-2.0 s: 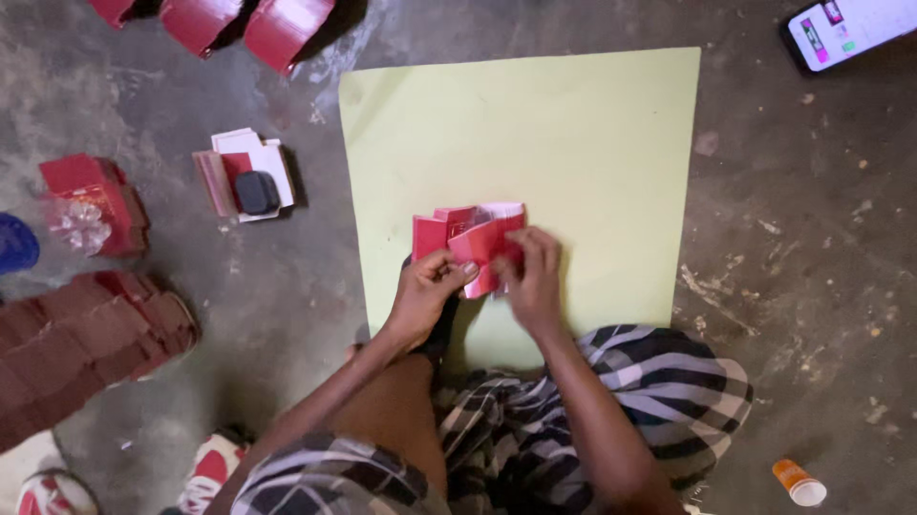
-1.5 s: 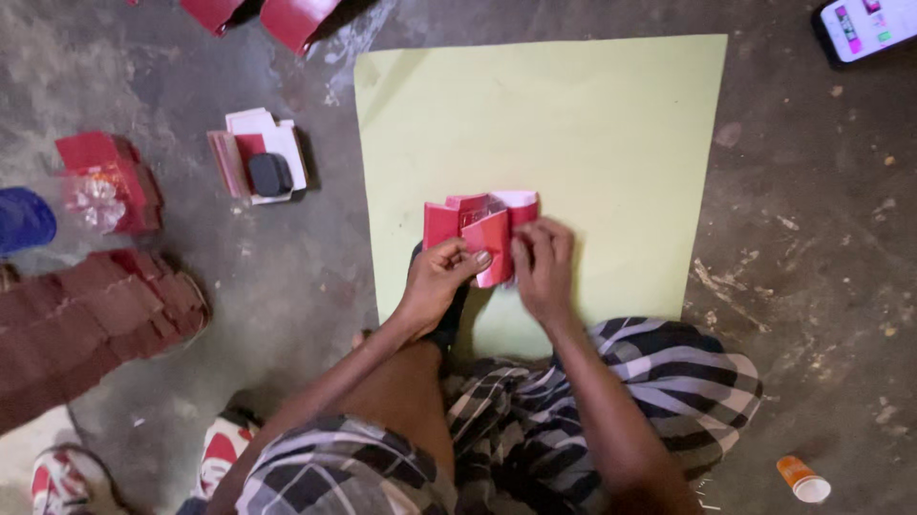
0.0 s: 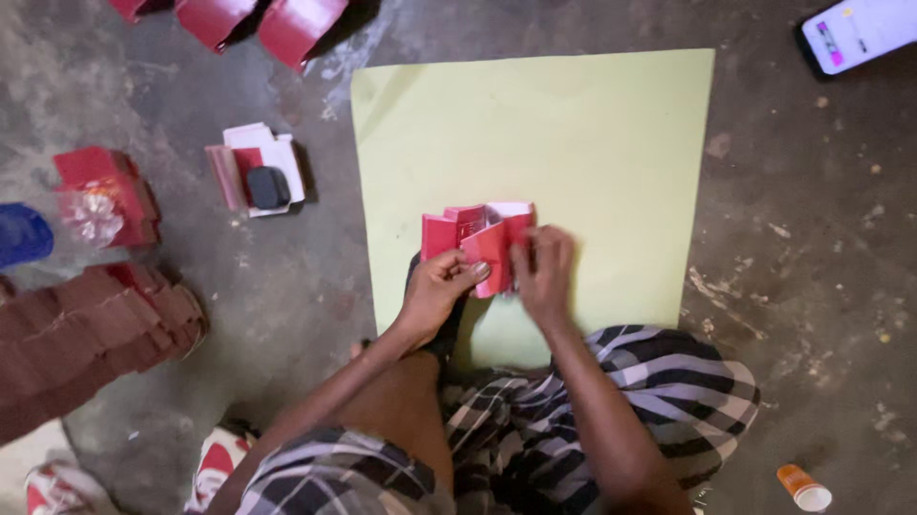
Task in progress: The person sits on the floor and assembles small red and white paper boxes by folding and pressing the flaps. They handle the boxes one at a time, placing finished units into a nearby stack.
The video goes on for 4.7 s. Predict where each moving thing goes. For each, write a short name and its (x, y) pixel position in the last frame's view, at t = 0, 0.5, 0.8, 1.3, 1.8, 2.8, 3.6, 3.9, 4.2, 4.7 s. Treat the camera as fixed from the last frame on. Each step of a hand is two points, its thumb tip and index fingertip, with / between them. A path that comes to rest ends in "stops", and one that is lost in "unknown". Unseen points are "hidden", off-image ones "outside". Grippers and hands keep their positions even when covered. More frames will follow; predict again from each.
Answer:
right hand: (514, 248)/(526, 230) (510, 254)/(523, 235) (518, 249)/(531, 232) (513, 253)/(526, 237) (515, 251)/(520, 232) (500, 258)/(545, 207) (509, 249)/(547, 206) (506, 250)/(555, 206) (506, 251)/(552, 206) (499, 256)/(549, 201)

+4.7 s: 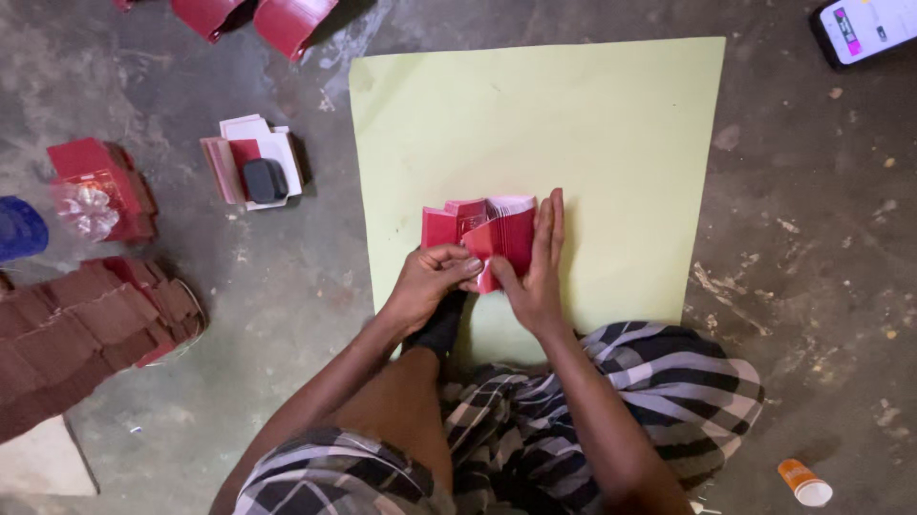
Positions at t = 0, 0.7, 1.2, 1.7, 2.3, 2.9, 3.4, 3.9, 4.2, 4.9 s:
stack of red and white paper box blanks: (483, 239) (484, 232) (484, 235) (483, 241) (488, 235) (503, 243) (498, 247) (491, 238) (498, 249) (500, 240)
left hand: (475, 260)/(481, 257) (472, 258)/(478, 257) (471, 258)/(477, 256) (476, 257)/(482, 258) (516, 273)/(543, 206) (489, 254)/(502, 258) (478, 257)/(486, 242) (474, 263)/(483, 250) (475, 256)/(485, 246) (475, 265)/(481, 262)
right hand: (499, 248)/(552, 192) (507, 237)/(566, 194) (505, 240)/(555, 195) (502, 246)/(543, 195) (529, 258)/(530, 248) (494, 309)/(485, 283) (532, 375)/(492, 408) (522, 264)/(532, 243) (511, 252)/(554, 207) (507, 252)/(570, 207)

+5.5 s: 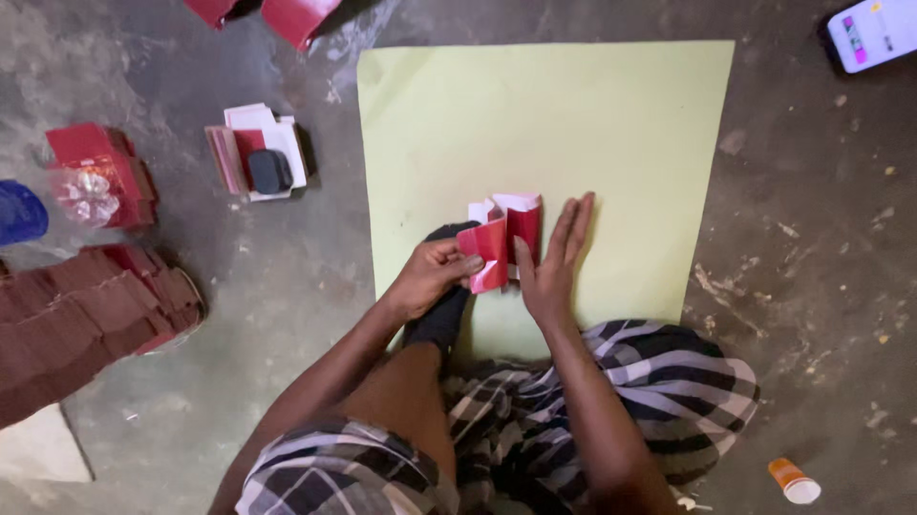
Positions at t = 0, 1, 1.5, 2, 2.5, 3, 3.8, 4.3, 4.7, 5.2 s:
left hand: (476, 266)/(482, 263) (474, 266)/(483, 259) (475, 267)/(484, 263) (472, 261)/(485, 256) (472, 266)/(483, 262) (472, 265)/(483, 263) (473, 269)/(482, 265) (459, 265)/(464, 249) (460, 258)/(464, 254) (463, 264)/(464, 267)
right hand: (505, 253)/(566, 210) (503, 252)/(560, 208) (499, 257)/(559, 207) (507, 250)/(564, 206) (504, 253)/(565, 208) (502, 255)/(561, 207) (504, 256)/(566, 206) (497, 344)/(498, 293) (520, 263)/(518, 239) (501, 247)/(562, 197)

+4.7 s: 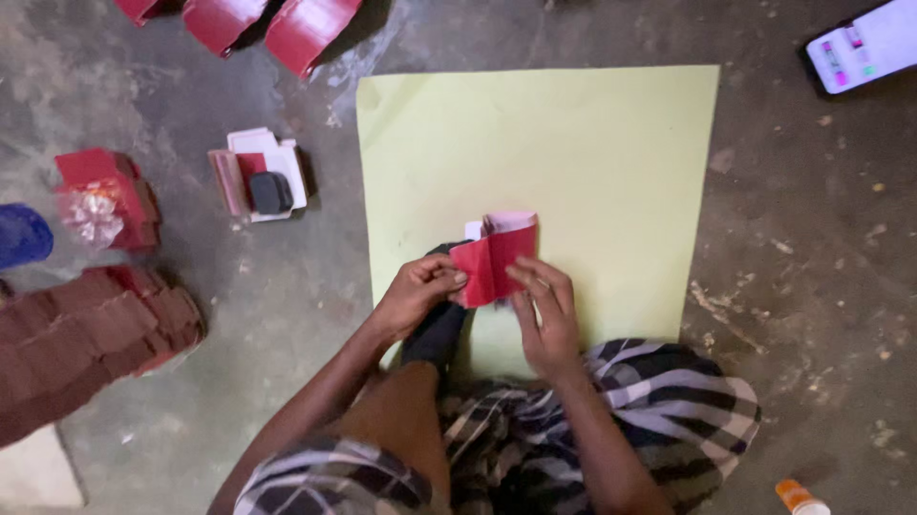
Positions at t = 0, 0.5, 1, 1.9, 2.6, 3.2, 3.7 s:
left hand: (457, 266)/(460, 262) (460, 271)/(461, 274) (460, 278)/(463, 279) (462, 273)/(461, 279) (464, 269)/(462, 276) (507, 275)/(523, 225) (514, 300)/(537, 218)
right hand: (516, 269)/(514, 246) (497, 254)/(557, 205) (495, 262)/(559, 212) (495, 258)/(560, 205) (499, 257)/(557, 206) (516, 280)/(525, 262) (547, 271)/(553, 265)

